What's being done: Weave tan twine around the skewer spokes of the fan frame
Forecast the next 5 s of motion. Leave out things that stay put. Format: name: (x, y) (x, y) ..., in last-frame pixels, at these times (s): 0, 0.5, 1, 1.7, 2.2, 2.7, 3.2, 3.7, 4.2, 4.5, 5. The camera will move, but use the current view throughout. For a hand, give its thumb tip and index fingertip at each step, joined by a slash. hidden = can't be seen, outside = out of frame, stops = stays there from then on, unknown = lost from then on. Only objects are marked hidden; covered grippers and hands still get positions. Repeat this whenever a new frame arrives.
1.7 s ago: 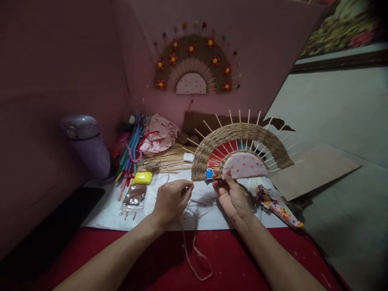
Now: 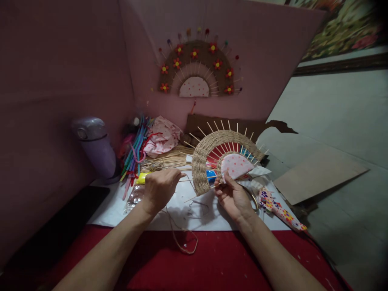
woven fan frame with skewer spokes: (226, 153) (220, 153) (226, 153) (237, 155) (240, 154) (242, 153) (241, 152) (238, 152) (243, 151) (247, 151) (243, 151)
left hand: (183, 175)/(178, 178) (185, 174)/(178, 178) (182, 174)/(177, 179) (178, 172)/(176, 179) (187, 176)/(181, 178) (188, 181)/(189, 179) (188, 183)/(195, 180) (188, 184)/(194, 179) (190, 188)/(190, 191) (192, 189)/(196, 189) (193, 188)/(199, 184)
right hand: (224, 171)/(224, 176) (220, 176)/(221, 176) (224, 173)/(225, 176) (230, 170)/(230, 174) (231, 171)/(232, 173) (232, 171)/(232, 173) (228, 173)/(229, 174) (227, 173)/(227, 176) (227, 173)/(229, 174) (234, 171)/(235, 171) (235, 169)/(235, 172)

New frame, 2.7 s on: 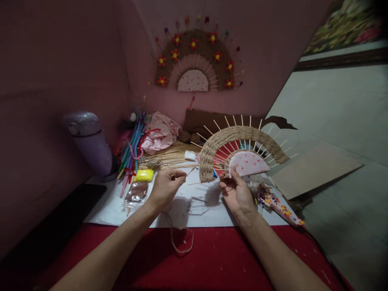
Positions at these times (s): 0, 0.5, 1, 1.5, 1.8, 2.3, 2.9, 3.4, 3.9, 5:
woven fan frame with skewer spokes: (242, 150) (241, 148) (237, 148) (243, 147) (247, 147) (243, 147) (238, 148) (226, 150) (224, 151) (218, 153)
left hand: (186, 178)/(188, 176) (187, 180)/(194, 177) (186, 181)/(193, 176) (189, 185)/(189, 188) (191, 186)/(195, 186) (192, 185)/(198, 181) (188, 176)/(180, 181) (184, 174)/(180, 177) (187, 176)/(187, 177) (180, 171)/(182, 171)
right hand: (232, 167)/(232, 169) (228, 169)/(229, 170) (226, 170)/(226, 173) (227, 170)/(228, 171) (234, 168)/(235, 168) (234, 166)/(234, 169) (232, 167)/(230, 170) (223, 169)/(223, 172) (224, 170)/(224, 173) (220, 171)/(219, 172)

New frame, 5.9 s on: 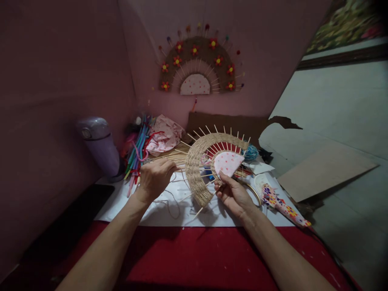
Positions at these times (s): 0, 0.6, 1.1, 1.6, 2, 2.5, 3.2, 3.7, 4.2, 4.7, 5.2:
woven fan frame with skewer spokes: (215, 155) (212, 157) (210, 156) (208, 158) (206, 160) (202, 165) (200, 164) (208, 157) (220, 151) (249, 147) (264, 161)
tan twine strand: (170, 202) (166, 192) (173, 189) (170, 187) (163, 187) (158, 188) (162, 190) (171, 191) (180, 199) (191, 207) (179, 191)
left hand: (179, 167)/(173, 170) (176, 165)/(172, 165) (180, 169)/(178, 170) (173, 165)/(175, 164) (173, 162)/(169, 164) (171, 164)/(167, 165) (173, 165)/(172, 166) (178, 170)/(182, 170) (207, 195)/(209, 190) (196, 184)/(198, 187) (221, 177)/(228, 181)
right hand: (219, 174)/(220, 176) (221, 173)/(222, 174) (220, 174)/(220, 175) (218, 175)/(219, 176) (217, 176)/(218, 175) (214, 179)/(215, 179) (216, 178)/(215, 180) (222, 174)/(218, 177) (225, 176)/(214, 177) (225, 172)/(230, 170) (217, 176)/(213, 177)

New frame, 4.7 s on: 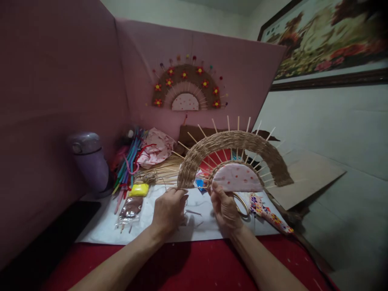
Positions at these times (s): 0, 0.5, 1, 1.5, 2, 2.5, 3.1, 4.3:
woven fan frame with skewer spokes: (233, 159) (247, 172) (195, 189) (178, 206) (175, 199) (175, 198) (174, 196) (168, 194)
tan twine strand: (182, 221) (170, 205) hidden hidden hidden (209, 194) (211, 195) (211, 197)
left hand: (187, 197)/(189, 199) (210, 188)/(217, 193) (176, 166)/(182, 169) (170, 180)/(167, 181) (165, 173)/(164, 172) (165, 173)/(164, 171) (165, 173)/(163, 171) (157, 171)/(155, 171)
right hand: (213, 183)/(218, 182) (206, 188)/(203, 188) (211, 183)/(207, 178) (204, 193)/(204, 186) (210, 185)/(209, 187) (209, 184)/(209, 187) (212, 183)/(210, 184) (216, 181)/(214, 187)

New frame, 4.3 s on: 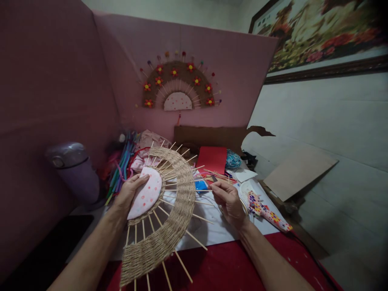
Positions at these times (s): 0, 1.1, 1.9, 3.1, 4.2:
woven fan frame with skewer spokes: (164, 201) (162, 199) (160, 194) (163, 194) (158, 187)
tan twine strand: (208, 203) (204, 204) (195, 208) (194, 210) (196, 218)
left hand: (151, 178)/(149, 178) (148, 177)/(145, 176) (143, 177)/(142, 177) (144, 178)/(143, 177) (138, 176)/(134, 177)
right hand: (212, 186)/(211, 191) (208, 190)/(205, 195) (201, 200)/(198, 200) (198, 204)/(195, 203) (199, 205)/(195, 206)

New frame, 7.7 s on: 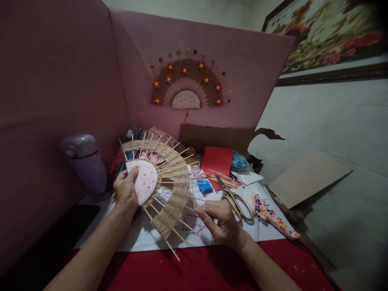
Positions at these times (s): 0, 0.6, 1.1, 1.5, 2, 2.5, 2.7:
woven fan frame with skewer spokes: (161, 178) (161, 178) (166, 171) (168, 171) (163, 171) (168, 175) (168, 175)
tan twine strand: (195, 205) (193, 205) (195, 230) (196, 228) (197, 197) (191, 217) (190, 219)
left hand: (139, 168)/(135, 169) (139, 168)/(135, 169) (149, 171)/(149, 167) (155, 174)/(156, 168) (150, 172)/(153, 166) (156, 175)/(160, 169) (156, 175)/(160, 170)
right hand: (200, 215)/(195, 217) (197, 219)/(191, 217) (199, 213)/(192, 208) (200, 211)/(193, 206) (203, 204)/(198, 206) (195, 212)/(193, 218) (195, 213)/(192, 219)

